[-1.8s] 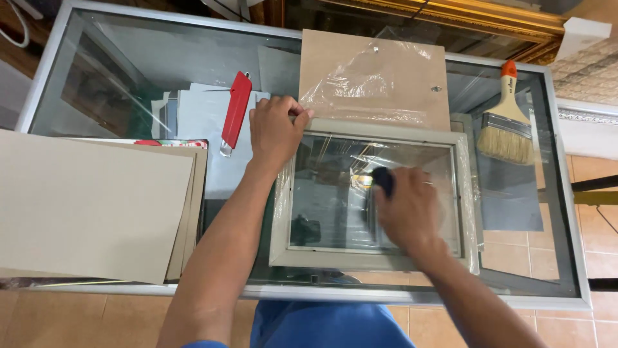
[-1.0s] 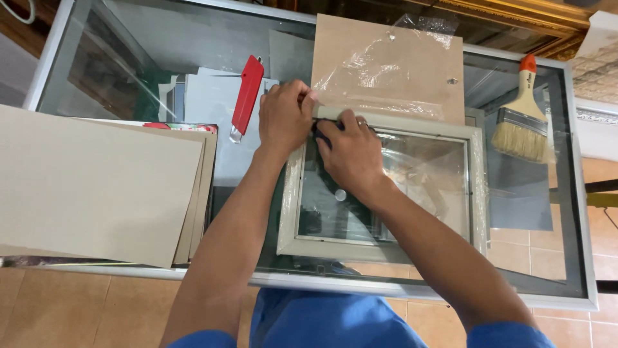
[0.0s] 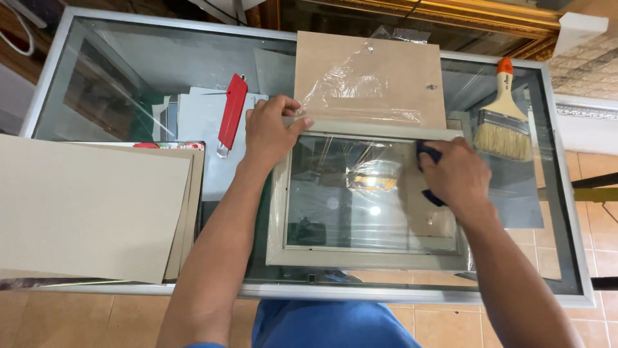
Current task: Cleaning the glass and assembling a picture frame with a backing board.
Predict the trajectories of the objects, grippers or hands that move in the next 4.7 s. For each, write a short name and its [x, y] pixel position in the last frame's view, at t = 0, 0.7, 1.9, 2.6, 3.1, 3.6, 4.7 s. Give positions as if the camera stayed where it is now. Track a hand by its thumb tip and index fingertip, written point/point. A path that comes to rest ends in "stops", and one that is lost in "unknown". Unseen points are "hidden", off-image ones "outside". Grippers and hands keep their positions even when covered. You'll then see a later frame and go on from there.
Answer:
dark blue cloth: [430, 169] [318, 206] [395, 155] [391, 141] [376, 209] [377, 212] [315, 152]
left hand: [308, 124]/[297, 112] [308, 121]/[299, 114] [307, 118]/[300, 116] [375, 199]/[371, 165] [404, 265]/[398, 184] [402, 239]/[387, 179] [322, 135]/[298, 134]
right hand: [423, 159]/[425, 148] [311, 221]/[313, 196] [386, 170]/[403, 150] [416, 138]/[440, 115] [385, 204]/[368, 183] [390, 201]/[367, 185] [459, 142]/[457, 131]

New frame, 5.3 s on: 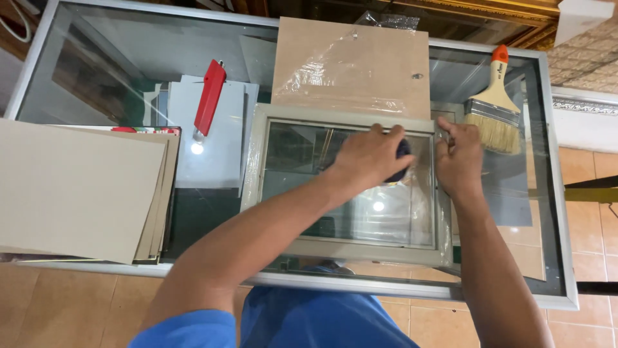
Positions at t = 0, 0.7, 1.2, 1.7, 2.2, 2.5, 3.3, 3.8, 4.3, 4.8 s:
dark blue cloth: [399, 160] [409, 170] [281, 169] [422, 185] [326, 182] [423, 194] [433, 213] [307, 208] [384, 216] [389, 213]
left hand: [406, 153]/[389, 140] [424, 159]/[398, 152] [283, 153]/[262, 149] [432, 170]/[411, 164] [333, 171]/[314, 165] [432, 181]/[414, 171] [443, 203]/[427, 190] [311, 198]/[294, 188] [397, 205]/[382, 192] [399, 203]/[382, 194]

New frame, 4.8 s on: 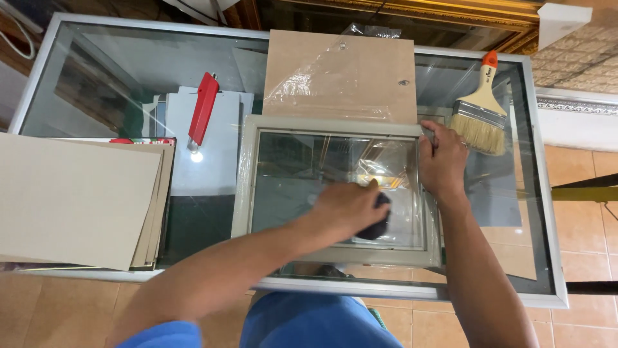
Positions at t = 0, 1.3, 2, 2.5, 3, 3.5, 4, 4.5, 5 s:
dark blue cloth: [377, 217] [278, 154] [411, 195] [389, 168] [405, 147] [296, 162] [291, 152] [276, 231] [332, 203]
left hand: [385, 207]/[370, 198] [277, 136]/[260, 135] [422, 183]/[407, 173] [386, 156]/[390, 145] [247, 117]/[251, 107] [251, 123]/[254, 113] [257, 123]/[257, 114] [259, 124]/[261, 117] [254, 119]/[261, 115]
right hand: [423, 140]/[423, 124] [425, 140]/[422, 122] [431, 142]/[421, 121] [377, 185]/[395, 130] [403, 164]/[417, 140] [300, 170]/[305, 161] [295, 165]/[293, 152] [291, 244]/[273, 239] [331, 221]/[332, 200]

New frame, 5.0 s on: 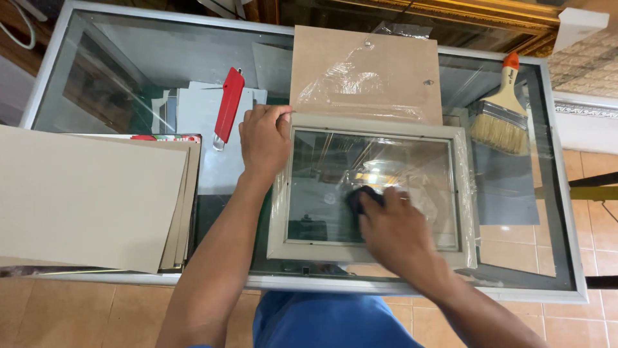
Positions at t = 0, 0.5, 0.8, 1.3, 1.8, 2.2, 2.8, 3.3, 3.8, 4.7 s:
dark blue cloth: [363, 201] [432, 182] [305, 150] [436, 169] [336, 209] [341, 153] [356, 152] [416, 199] [344, 161] [418, 195]
left hand: [286, 115]/[291, 111] [295, 122]/[291, 114] [291, 119]/[291, 113] [300, 123]/[291, 113] stops
right hand: [363, 219]/[362, 198] [433, 182]/[437, 170] [309, 163]/[304, 148] [443, 165]/[438, 153] [331, 216]/[338, 211] [340, 160]/[352, 147] [364, 160]/[369, 149] [418, 217]/[427, 193] [352, 173]/[346, 162] [411, 196]/[410, 185]

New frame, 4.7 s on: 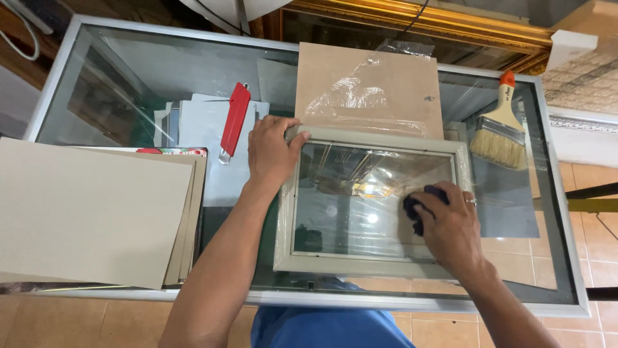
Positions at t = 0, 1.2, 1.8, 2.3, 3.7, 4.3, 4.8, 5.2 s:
dark blue cloth: [423, 206] [307, 170] [326, 197] [352, 176] [428, 167] [296, 206] [518, 177] [520, 189]
left hand: [305, 134]/[297, 125] [301, 129]/[296, 124] [309, 134]/[298, 124] [308, 134]/[299, 124] [309, 133]/[300, 123] [307, 129]/[297, 119] [298, 127]/[290, 109] [193, 144]/[183, 126]
right hand: [417, 207]/[415, 196] [313, 185]/[310, 167] [329, 209]/[328, 193] [355, 188]/[355, 170] [425, 167]/[435, 153] [305, 219]/[304, 196] [512, 181]/[524, 167] [522, 174]/[543, 158]

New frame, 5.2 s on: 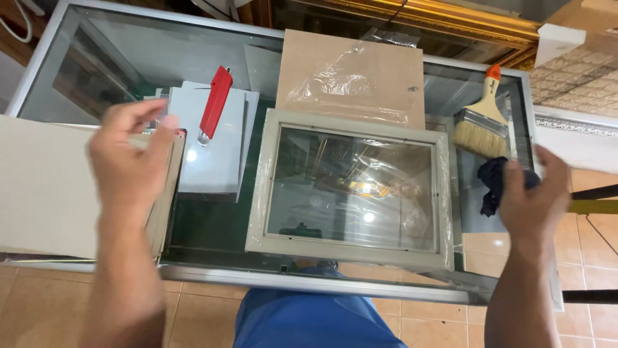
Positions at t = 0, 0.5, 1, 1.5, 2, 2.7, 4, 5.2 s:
dark blue cloth: [500, 182] [519, 185] stops
tulip print insert sheet with grey back: [68, 191] [98, 158] [127, 127] [371, 200] [351, 181] [350, 183] [346, 179] [346, 179]
brown backing board: [351, 80] [351, 80] [351, 80] [351, 80] [351, 80] [351, 80] [355, 77] [348, 199]
clear plastic film: [344, 78] [344, 78] [344, 78] [344, 78] [344, 78] [344, 78] [347, 178] [312, 126]
right hand: [505, 168]/[527, 151] [404, 166]/[417, 139] [411, 194]/[419, 132] [459, 210]/[477, 216] [428, 209]/[437, 193] [379, 158]/[384, 129] [396, 117]/[400, 94] [425, 139]/[432, 123]

